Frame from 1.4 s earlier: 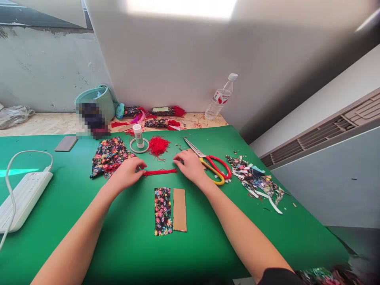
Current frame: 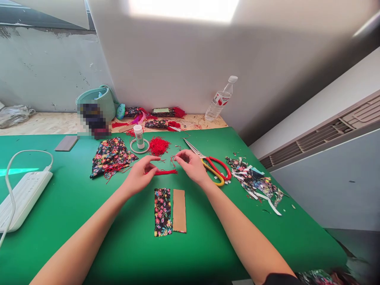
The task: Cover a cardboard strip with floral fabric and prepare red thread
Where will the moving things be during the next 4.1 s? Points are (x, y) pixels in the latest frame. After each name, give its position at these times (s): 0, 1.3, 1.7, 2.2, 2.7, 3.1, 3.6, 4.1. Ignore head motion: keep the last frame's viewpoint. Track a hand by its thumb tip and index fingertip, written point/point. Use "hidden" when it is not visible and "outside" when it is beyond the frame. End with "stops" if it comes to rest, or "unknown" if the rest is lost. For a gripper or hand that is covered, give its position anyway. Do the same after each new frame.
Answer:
single red thread strand: (168, 160) (166, 159) (167, 161) (166, 160) (162, 162) (159, 168) (159, 171) hidden
left hand: (158, 168)/(161, 159) (156, 161)/(157, 156) (164, 168)/(165, 165) (154, 162)/(158, 161) (147, 165)/(149, 165) (142, 167)/(145, 168) (141, 171)/(144, 171) (144, 167)/(144, 168)
right hand: (175, 157)/(176, 158) (178, 153)/(178, 149) (172, 158)/(174, 157) (177, 154)/(177, 155) (176, 160)/(176, 161) (176, 166)/(176, 168) (175, 170)/(176, 172) (179, 163)/(175, 163)

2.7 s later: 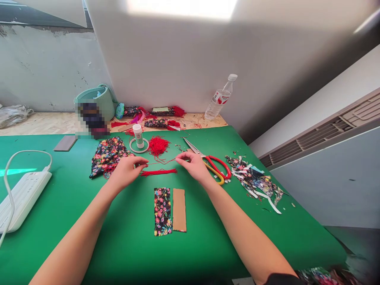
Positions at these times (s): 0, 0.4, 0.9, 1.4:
single red thread strand: (161, 162) (159, 167) (158, 170) hidden
left hand: (146, 164)/(149, 164) (141, 167)/(145, 167) (141, 171)/(143, 171) (144, 166)/(143, 168)
right hand: (176, 159)/(176, 160) (176, 166)/(176, 168) (175, 169)/(175, 171) (179, 163)/(175, 162)

